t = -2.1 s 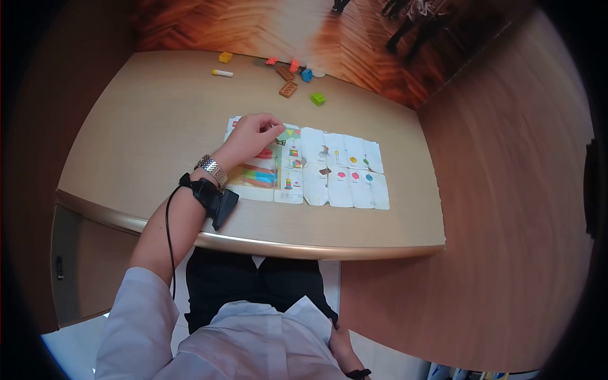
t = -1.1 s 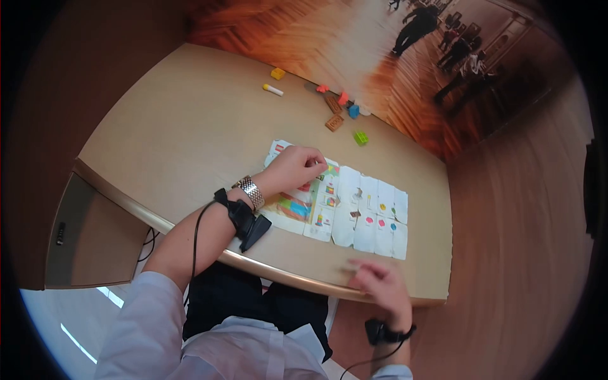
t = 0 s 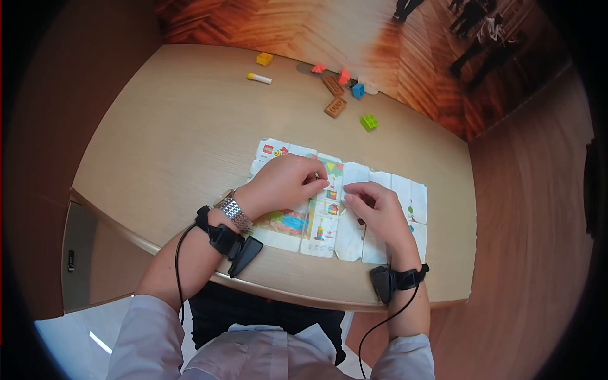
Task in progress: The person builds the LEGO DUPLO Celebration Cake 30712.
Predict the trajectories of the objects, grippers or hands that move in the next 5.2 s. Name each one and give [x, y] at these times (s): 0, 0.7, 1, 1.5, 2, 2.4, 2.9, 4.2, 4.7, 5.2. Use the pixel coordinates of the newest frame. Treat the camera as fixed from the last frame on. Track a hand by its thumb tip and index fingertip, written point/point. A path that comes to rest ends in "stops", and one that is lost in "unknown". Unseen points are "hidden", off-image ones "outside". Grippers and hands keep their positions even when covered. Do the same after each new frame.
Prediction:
white rounded DUPLO brick: [371, 89] [371, 89] [371, 89] [367, 91] [366, 156] [299, 272] [302, 267] [293, 266] stops
white toy candle with yellow flame: [259, 78] [259, 78] [259, 78] [259, 78] [259, 78] [259, 78] [259, 78] [259, 78] [263, 85] [344, 192]
left hand: [324, 181]/[322, 177] [321, 190]/[318, 185] [320, 192]/[319, 184] [319, 193]/[319, 185] [322, 180]/[320, 180] [319, 167]/[318, 165] [321, 170]/[321, 168] [270, 101]/[270, 84] [259, 84]/[259, 76] [339, 204]/[339, 191]
right hand: [347, 196]/[346, 188] [380, 147]/[381, 136] [384, 94]/[385, 79] [367, 97]/[372, 87] [358, 166]/[362, 139] [302, 284]/[293, 261] [304, 277]/[302, 256] [322, 219]/[326, 216] [357, 173]/[350, 174] [357, 182]/[349, 174]

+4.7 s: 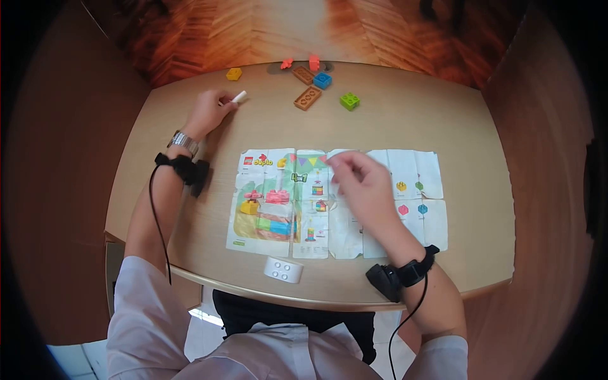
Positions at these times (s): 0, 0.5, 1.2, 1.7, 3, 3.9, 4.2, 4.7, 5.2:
white toy candle with yellow flame: [237, 99] [313, 187] [309, 183] [312, 187] [322, 214] [294, 248] [315, 205] [316, 207] [283, 259]
left hand: [233, 100]/[231, 92] [307, 201]/[310, 186] [301, 199]/[304, 181] [302, 204]/[305, 180] [279, 278]/[275, 252] stops
right hand: [329, 161]/[327, 163] [320, 173]/[314, 166] [306, 190]/[305, 177] [306, 192]/[300, 176] [324, 218]/[317, 202] [285, 267]/[282, 247] [298, 217]/[310, 201] [299, 218]/[311, 204] [277, 272]/[274, 252]

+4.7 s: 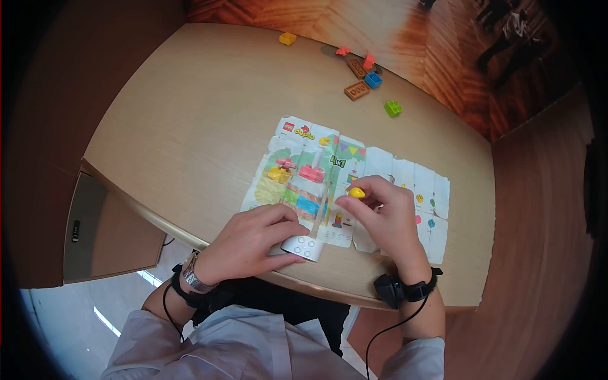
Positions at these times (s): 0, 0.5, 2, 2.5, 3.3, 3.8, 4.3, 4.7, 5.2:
white rounded DUPLO brick: [303, 247] [298, 245] [304, 247] [304, 247] [306, 245] [306, 245] [304, 245] [302, 245] [229, 189]
white toy candle with yellow flame: [358, 194] [319, 237] [311, 246] [310, 248] [313, 247] [314, 247] [313, 247] [312, 245] [219, 174]
left hand: [299, 258]/[304, 231] [300, 255]/[303, 229] [299, 258]/[304, 231] [288, 259]/[310, 225] [293, 255]/[302, 228] [294, 254]/[299, 226] [292, 257]/[293, 227] [290, 256]/[291, 226] [216, 202]/[218, 179]
right hand: [339, 200]/[351, 190] [309, 251]/[312, 229] [341, 201]/[342, 187] [341, 194]/[341, 189] [378, 165]/[375, 165] stops

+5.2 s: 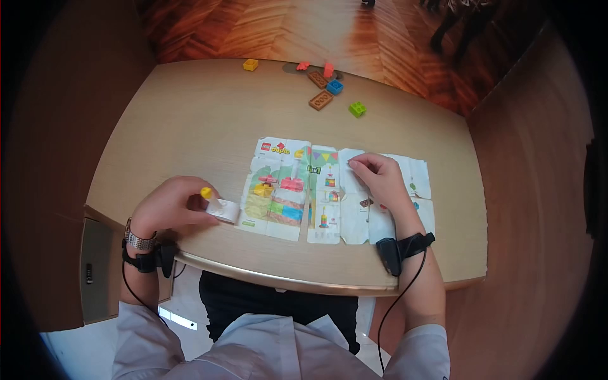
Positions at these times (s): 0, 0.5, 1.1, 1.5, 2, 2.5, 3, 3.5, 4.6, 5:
white rounded DUPLO brick: [223, 210] [195, 215] stops
white toy candle with yellow flame: [212, 198] [184, 209] stops
brown 2x4 DUPLO plate: [320, 100] [320, 100] [320, 100] [320, 100] [320, 100] [316, 109] [327, 242] [309, 256] [309, 264] [309, 261]
left hand: [214, 223]/[212, 203] [189, 229]/[188, 202] [279, 272]/[280, 237] [315, 216]/[322, 173] [312, 207]/[318, 171] [309, 209]/[313, 177] [309, 208]/[312, 177] [304, 236]/[303, 213] [295, 272]/[298, 252] [295, 270]/[298, 248]
right hand: [351, 162]/[350, 161] [351, 163]/[350, 161] [353, 161]/[352, 161] [350, 168]/[350, 168] [344, 139]/[337, 118] [321, 110]/[312, 101] [330, 252]/[332, 229] [318, 267]/[315, 251] [333, 238]/[330, 220] [336, 240]/[330, 221]

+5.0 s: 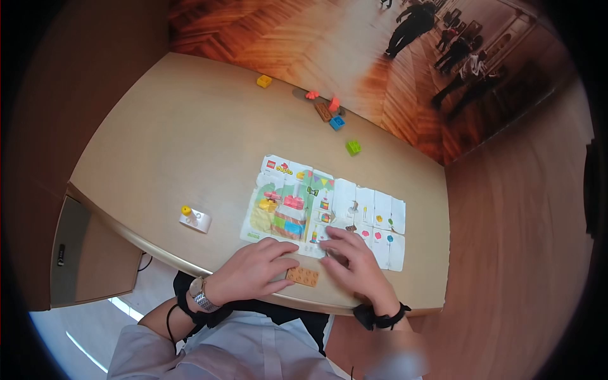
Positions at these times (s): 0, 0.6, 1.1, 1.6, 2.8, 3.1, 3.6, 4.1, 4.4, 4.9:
lime green DUPLO brick: [353, 146] [351, 148] [320, 260] [315, 273] [300, 275] stops
blue DUPLO brick: [337, 123] [337, 123] [337, 123] [337, 123] [337, 123] [337, 123] [337, 123] [337, 123] [335, 125] [345, 192]
right hand: [325, 259]/[323, 242] [346, 152]/[356, 141] [327, 270]/[319, 247] [324, 280]/[314, 260] [308, 283]/[303, 264] [309, 280]/[304, 264] [309, 284]/[304, 263] [343, 172]/[351, 146] [329, 136]/[338, 112] [332, 202]/[339, 186]

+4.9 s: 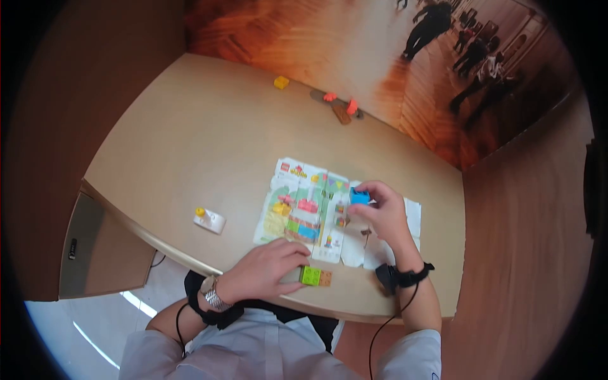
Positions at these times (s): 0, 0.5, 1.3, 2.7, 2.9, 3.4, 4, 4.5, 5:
blue DUPLO brick: [360, 197] [345, 279] [333, 279] [327, 278] stops
left hand: [302, 282]/[305, 264] [302, 283]/[304, 263] [302, 283]/[304, 263] [302, 283]/[304, 263] [302, 283]/[305, 263] [302, 284]/[306, 263] [304, 286]/[310, 259] [330, 207]/[325, 198] [326, 212]/[321, 206]
right hand: [347, 206]/[355, 191] [333, 292]/[339, 268] [321, 289]/[334, 267] [317, 286]/[323, 267] [318, 288]/[324, 265] [326, 218]/[335, 218] [325, 225]/[332, 224] [336, 212]/[336, 211] [359, 196]/[356, 199]

